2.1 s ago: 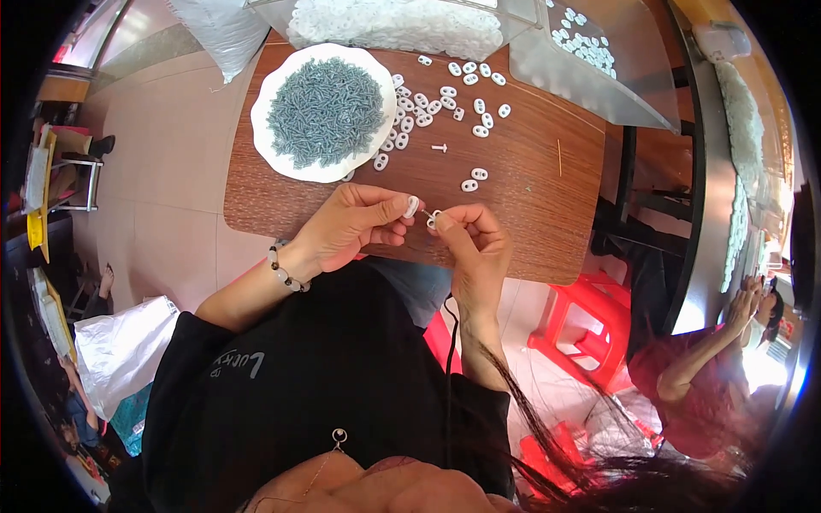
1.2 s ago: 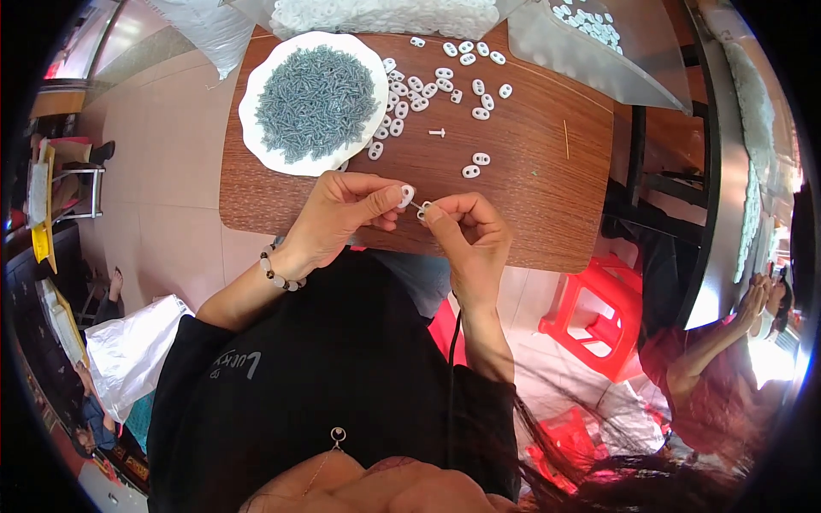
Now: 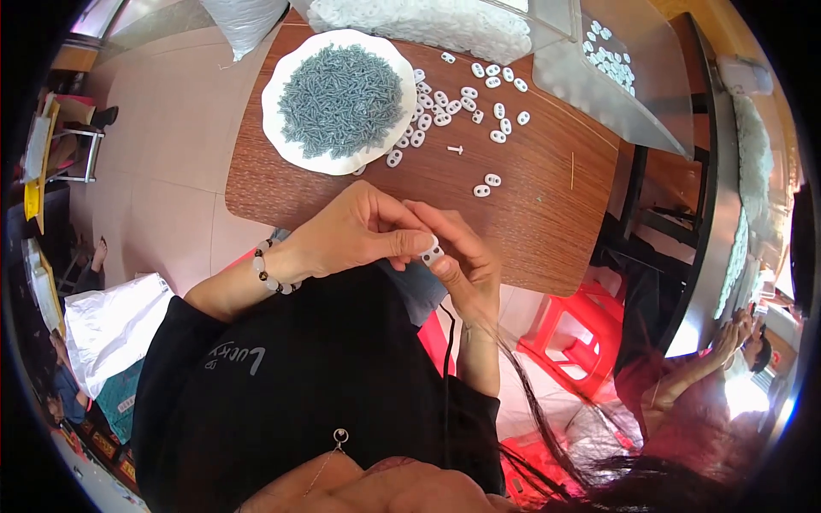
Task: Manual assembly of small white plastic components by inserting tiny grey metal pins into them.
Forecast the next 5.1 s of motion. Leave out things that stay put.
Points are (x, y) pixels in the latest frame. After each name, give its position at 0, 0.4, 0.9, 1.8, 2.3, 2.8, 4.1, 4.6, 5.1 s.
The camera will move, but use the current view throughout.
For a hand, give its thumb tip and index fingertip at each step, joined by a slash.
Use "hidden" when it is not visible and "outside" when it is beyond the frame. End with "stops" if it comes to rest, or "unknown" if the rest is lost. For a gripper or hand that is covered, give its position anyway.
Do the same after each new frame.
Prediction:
white oval plastic cap: (431, 248) (428, 267) (426, 276) (435, 250) (440, 235) (476, 209) hidden hidden hidden
white two-hole plastic insert: (434, 256) (431, 272) (427, 281) (437, 253) (442, 238) (477, 213) hidden hidden hidden
white two-hole plastic insert: (477, 117) (477, 117) (477, 117) (477, 117) (477, 117) (477, 117) (477, 117) (479, 115) (489, 132)
left hand: (429, 243)/(429, 249) (424, 261)/(424, 268) (424, 274)/(428, 276) (430, 262)/(430, 268) (432, 213)/(429, 250) (434, 203)/(449, 229) (383, 215)/(385, 235) (385, 212)/(388, 233) (336, 126)/(339, 116)
right hand: (430, 258)/(432, 204) (429, 283)/(415, 232) (418, 292)/(414, 247) (419, 270)/(418, 240) (451, 261)/(431, 202) (466, 222)/(472, 182) (510, 137)/(511, 131) (483, 122)/(487, 112) (498, 144)/(501, 137)

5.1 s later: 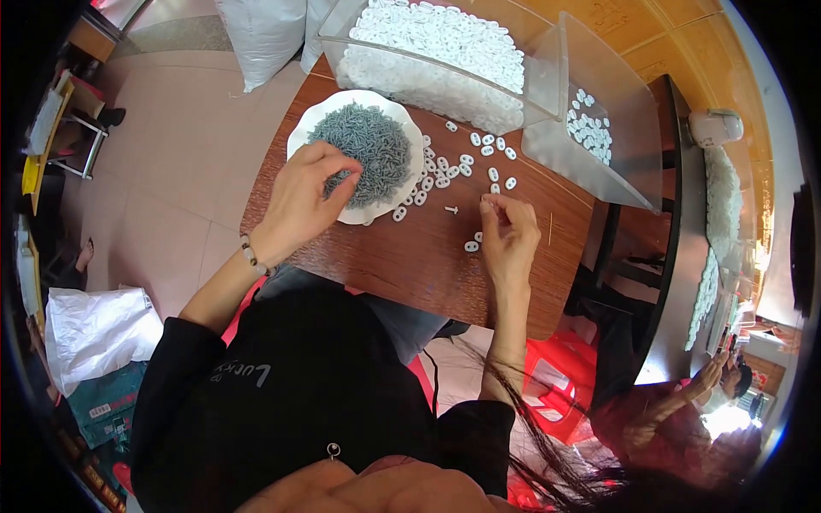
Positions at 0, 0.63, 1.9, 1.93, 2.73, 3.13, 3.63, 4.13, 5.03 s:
white two-hole plastic insert: (485, 199) (480, 235) (433, 262) (432, 262) (423, 259) (430, 255) (427, 256) (427, 258) (454, 264)
tiny grey metal pin: hidden hidden (419, 258) (419, 258) (414, 257) (419, 253) (417, 256) (417, 257) (440, 256)
left hand: (353, 180)/(356, 171) (377, 170)/(377, 165) (416, 255)/(408, 255) (416, 255)/(408, 256) (412, 256)/(405, 259) (414, 238)/(413, 253) (413, 252)/(408, 255) (412, 254)/(409, 258) (429, 207)/(436, 197)
right hand: (487, 205)/(490, 199) (470, 247)/(474, 239) (431, 260)/(431, 253) (431, 260)/(430, 253) (421, 261)/(424, 254) (430, 256)/(430, 249) (426, 258)/(428, 251) (425, 259)/(427, 254) (451, 266)/(451, 257)

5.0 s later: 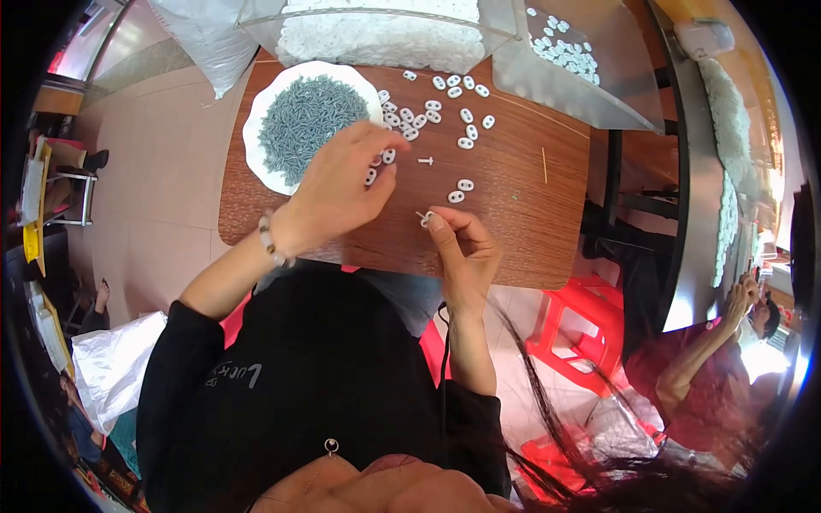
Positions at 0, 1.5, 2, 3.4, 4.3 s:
white two-hole plastic insert: (427, 219) (453, 226) (439, 226) (423, 232) (414, 233)
tiny grey metal pin: (419, 214) (447, 219) (434, 224) (417, 226) hidden
white oval plastic cap: hidden (426, 195) (430, 221) (410, 218) (412, 224)
left hand: (395, 163)/(401, 151) (425, 195)/(434, 186) (420, 222)/(425, 215) (397, 211)/(406, 217) (402, 223)/(409, 226)
right hand: (434, 222)/(433, 213) (463, 227)/(457, 216) (451, 225)/(441, 218) (431, 231)/(434, 232) (421, 236)/(428, 226)

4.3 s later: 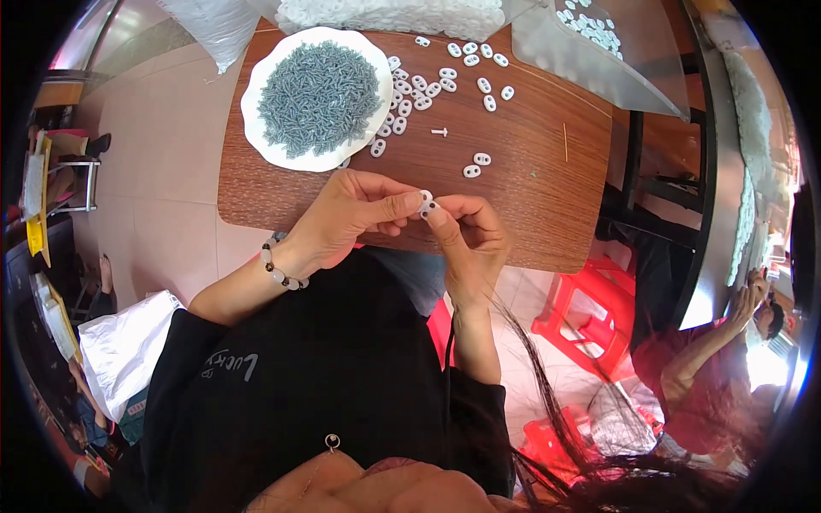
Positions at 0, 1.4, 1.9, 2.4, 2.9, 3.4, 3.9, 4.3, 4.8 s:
white two-hole plastic insert: (427, 210) (435, 255) (437, 266) (442, 258) (445, 215) (439, 206) (436, 213) (436, 220) (378, 119)
white oval plastic cap: (425, 200) (433, 249) (437, 261) (442, 252) (444, 212) (438, 203) (434, 211) (434, 218) (376, 115)
left hand: (414, 199)/(422, 202) (425, 246)/(428, 253) (429, 255)/(432, 266) (432, 251)/(439, 261) (433, 212)/(442, 226) (428, 194)/(437, 217) (428, 206)/(433, 222) (427, 213)/(435, 223) (359, 125)/(383, 121)
right hand: (434, 214)/(441, 202) (434, 265)/(418, 221) (439, 271)/(417, 234) (441, 265)/(420, 233) (447, 223)/(425, 197) (470, 215)/(419, 174) (459, 214)/(409, 187) (456, 218)/(413, 196) (479, 167)/(433, 142)

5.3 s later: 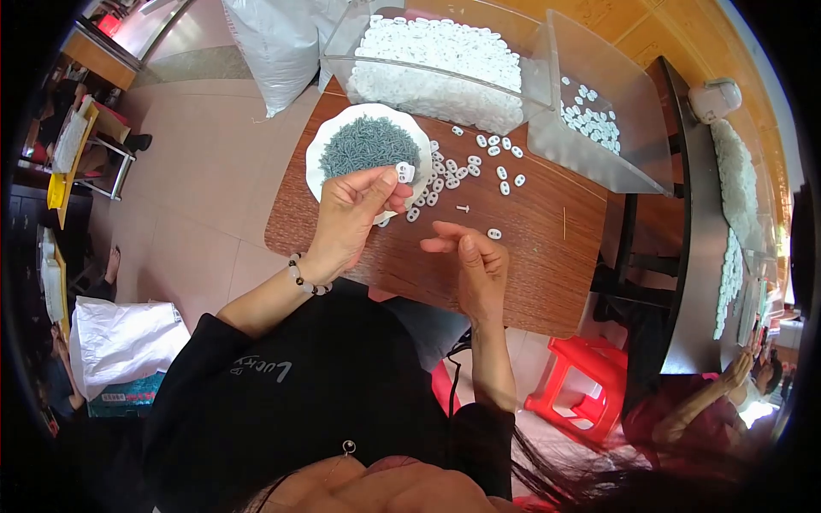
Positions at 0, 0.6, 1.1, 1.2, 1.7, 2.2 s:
white two-hole plastic insert: (405, 173) (402, 172) (441, 233) (451, 239) hidden hidden
white oval plastic cap: (404, 172) (401, 171) (440, 232) (451, 238) hidden hidden
left hand: (391, 175)/(405, 174) (387, 174)/(401, 175) (422, 223)/(431, 232) (441, 239)/(447, 250) (450, 238)/(454, 253) (417, 254)/(412, 269)
right hand: (468, 237)/(438, 226) (461, 235)/(432, 227) (451, 230)/(444, 221) (446, 237)/(449, 226) (467, 238)/(471, 237) (639, 131)/(648, 136)

